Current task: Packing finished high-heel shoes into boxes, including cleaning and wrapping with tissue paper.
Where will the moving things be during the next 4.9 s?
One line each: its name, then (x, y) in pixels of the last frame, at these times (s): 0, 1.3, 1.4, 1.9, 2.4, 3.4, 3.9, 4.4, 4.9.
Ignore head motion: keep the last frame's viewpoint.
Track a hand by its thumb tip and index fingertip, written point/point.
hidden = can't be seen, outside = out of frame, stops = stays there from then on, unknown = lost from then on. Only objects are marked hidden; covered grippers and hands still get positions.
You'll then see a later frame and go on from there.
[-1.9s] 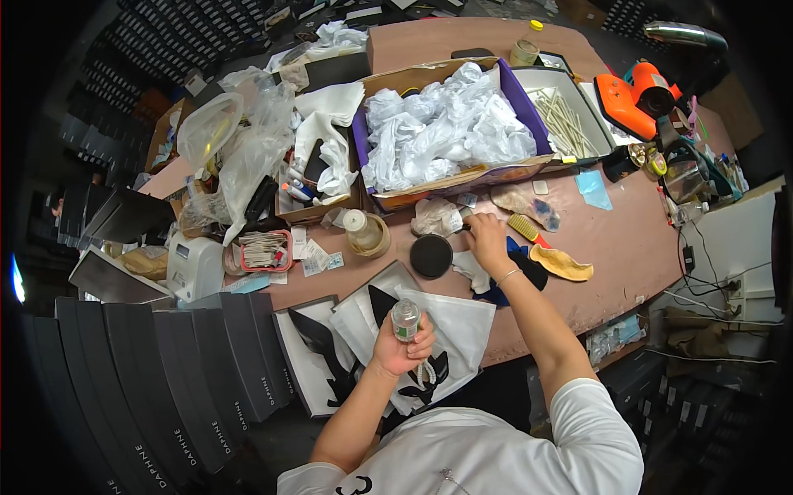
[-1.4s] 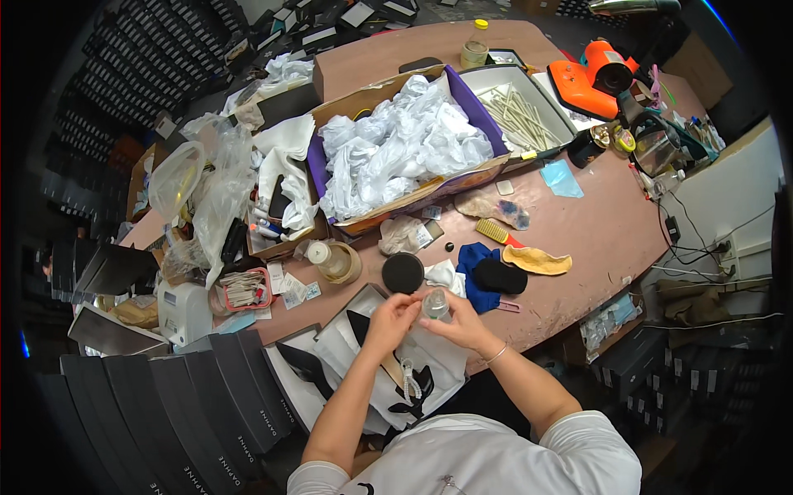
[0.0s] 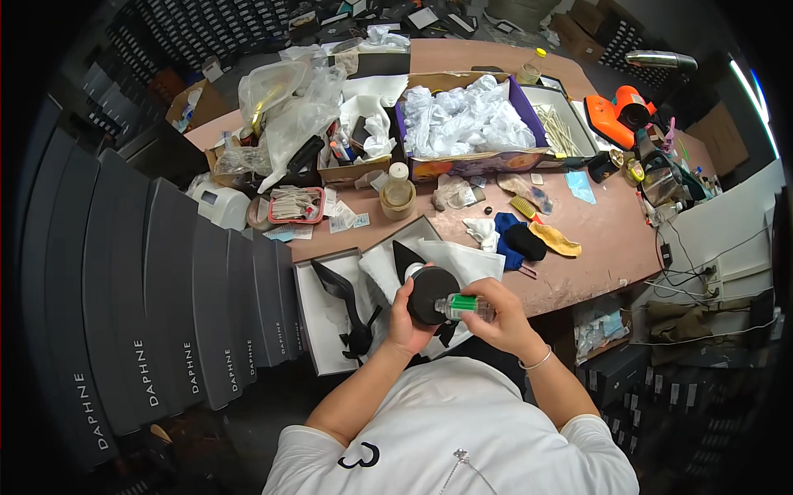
small clear bottle with green label: (461, 306) (457, 302) (451, 321) (458, 319) (469, 299) (449, 320) (466, 300) (448, 318) (460, 293)
right hand: (466, 315)/(467, 293) (453, 320)/(454, 298) (453, 326)/(454, 305) (460, 327)/(462, 306) (460, 312)/(463, 292) (451, 329)/(451, 307) (462, 313)/(465, 295) (447, 322)/(450, 302) (452, 307)/(458, 286)

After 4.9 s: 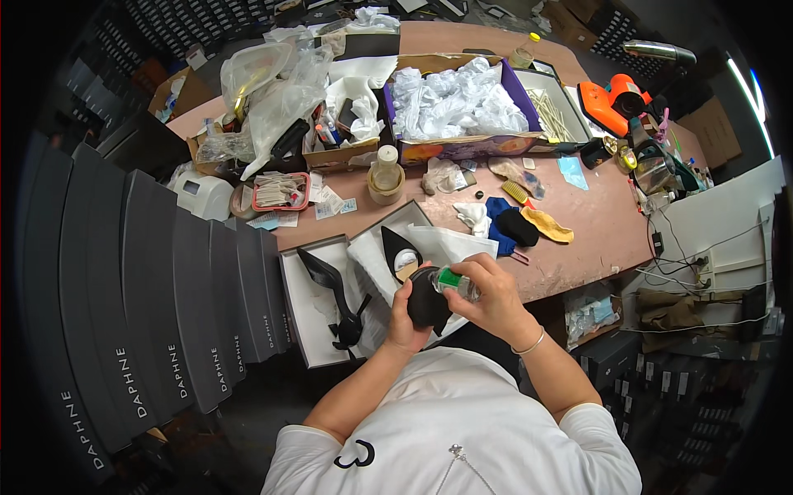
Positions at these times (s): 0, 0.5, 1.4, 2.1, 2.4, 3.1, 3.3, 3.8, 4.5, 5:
small clear bottle with green label: (455, 282) (459, 306) (444, 287) (448, 314) (442, 306) (444, 310) (441, 308) (462, 288) (458, 286) (450, 311)
right hand: (447, 297)/(453, 275) (454, 316)/(458, 295) (440, 298)/(447, 276) (451, 323)/(452, 302) (442, 315)/(445, 293) (444, 317)/(443, 292) (441, 316)/(443, 293) (454, 305)/(456, 281) (451, 304)/(455, 280) (451, 320)/(452, 297)

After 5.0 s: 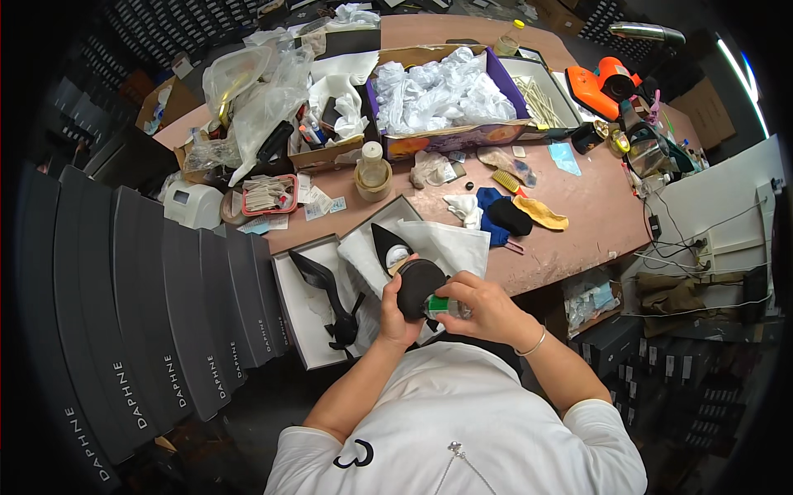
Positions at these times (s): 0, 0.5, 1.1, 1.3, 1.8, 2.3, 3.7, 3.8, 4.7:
small clear bottle with green label: (442, 306) (439, 283) (494, 218) (492, 213) (458, 213) (432, 227) (442, 223) (441, 225) (417, 266)
small black bottle cap: (470, 186) (470, 186) (470, 186) (470, 186) (470, 186) (470, 186) (471, 184) (469, 174) (430, 251)
round black polishing sponge: (421, 288) (418, 284) (449, 212) (434, 207) (438, 201) stops
oblong black sponge: (511, 217) (511, 217) (511, 217) (511, 217) (511, 217) (504, 212) (513, 194) stops
left hand: (394, 274)/(416, 258) (396, 270)/(417, 253) (432, 190)/(450, 194) (432, 185)/(437, 191) (471, 226)/(463, 198) (446, 238)/(434, 212) (457, 232)/(445, 208) (457, 233)/(444, 209) (437, 276)/(426, 241)
right hand: (443, 315)/(444, 292) (438, 297)/(444, 274) (504, 226)/(493, 209) (504, 219)/(490, 204) (474, 223)/(459, 210) (508, 226)/(507, 202) (471, 194)/(470, 187) (470, 189)/(468, 179) (436, 266)/(427, 238)

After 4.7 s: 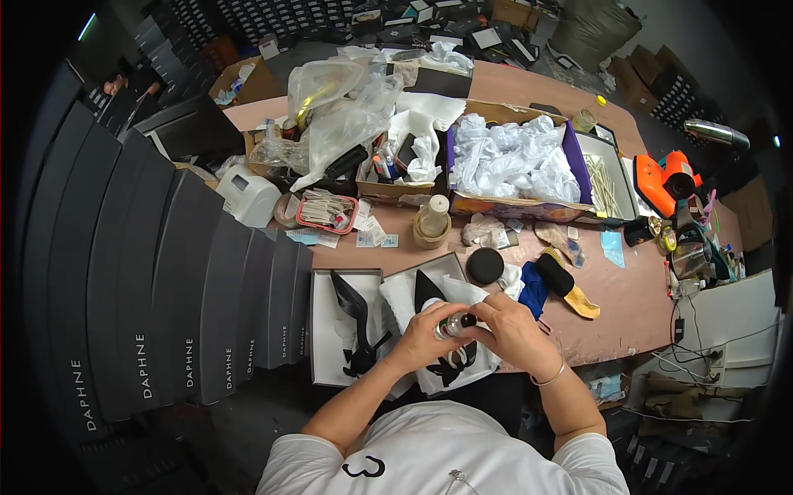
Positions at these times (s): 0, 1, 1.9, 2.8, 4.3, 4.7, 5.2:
small clear bottle with green label: (451, 327) (410, 268) (353, 179) hidden hidden hidden hidden
small black bottle cap: (468, 321) (411, 262) (357, 178) hidden hidden hidden hidden
round black polishing sponge: (484, 266) (484, 266) (484, 266) (550, 268) (507, 232) stops
small white cloth: (512, 281) (512, 281) (512, 281) (512, 281) (507, 273) (510, 275) (508, 254)
crumpled translucent beige rag: (483, 231) (483, 231) (483, 231) (463, 234) (468, 276) (474, 279) (478, 283)
gray-beige rectangular eraser block: (512, 238) (512, 238) (512, 238) (505, 242) hidden hidden (510, 277)
left hand: (466, 341)/(465, 306) (416, 277)/(409, 250) (361, 182)/(356, 167) (489, 256)/(503, 242) (450, 249)/(451, 242) (471, 267)/(463, 259) (476, 274)/(473, 271)
right hand: (469, 334)/(469, 306) (444, 261)/(448, 237) (496, 289)/(505, 251) (537, 288)/(566, 246) (483, 291)/(483, 268) (485, 292)/(489, 260) (512, 287)/(513, 280)

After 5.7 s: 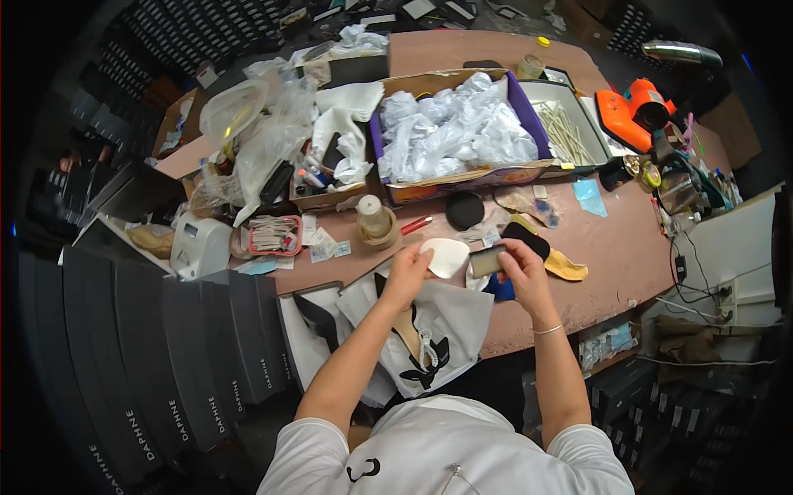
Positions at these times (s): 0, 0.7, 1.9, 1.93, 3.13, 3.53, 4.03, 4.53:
gray-beige rectangular eraser block: (486, 261) (447, 259) (356, 272) (348, 270) hidden hidden hidden hidden
flat white pad: (445, 256) (314, 230) hidden hidden hidden hidden hidden hidden
pink basket of paper tags: (274, 235) (274, 235) (274, 235) (274, 235) (274, 235) (274, 235) (276, 232) (308, 227)
white paper tags: (315, 234) (315, 234) (315, 234) (315, 234) (313, 235) (288, 239) (310, 224) (310, 224)
left hand: (432, 250)/(441, 246) (309, 232)/(312, 227) (377, 290)/(364, 264) (361, 283)/(349, 260) (300, 232)/(301, 231) (264, 228)/(263, 225) (304, 256)/(300, 249) (334, 251)/(333, 246)
right hand: (499, 256)/(496, 248) (457, 263)/(458, 254) (447, 285)/(443, 275) (451, 287)/(446, 278) (464, 308)/(461, 303) (453, 314)/(450, 307) (453, 318)/(449, 310) (462, 324)/(460, 316)

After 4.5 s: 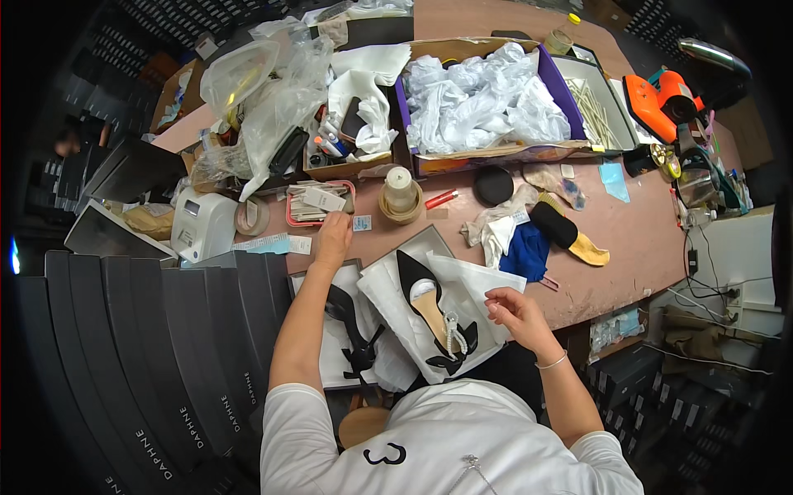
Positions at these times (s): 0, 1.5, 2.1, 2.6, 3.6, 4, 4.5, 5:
round black polishing sponge: (493, 186) (493, 186) (493, 186) (495, 186) (505, 287) (507, 315) (513, 305) (524, 287)
small white cloth: (498, 239) (498, 239) (482, 257) (555, 182) stops
crumpled translucent beige rag: (496, 217) (496, 217) (497, 222) (548, 187) stops
black high-heel shoe: (347, 322) (320, 321) stops
left hand: (348, 227)/(347, 221) (333, 335)/(325, 324) (482, 356)/(471, 336) (523, 328)/(512, 309) (471, 286)/(496, 262) (472, 295)/(503, 280) (474, 291)/(506, 274) (480, 288)/(511, 267)
right hand: (490, 307)/(487, 299) (452, 292)/(461, 266) (491, 246)/(486, 242) (520, 198)/(521, 167) (519, 331)/(502, 246) (532, 348)/(497, 292) (559, 329)/(508, 244) (575, 316)/(510, 232)

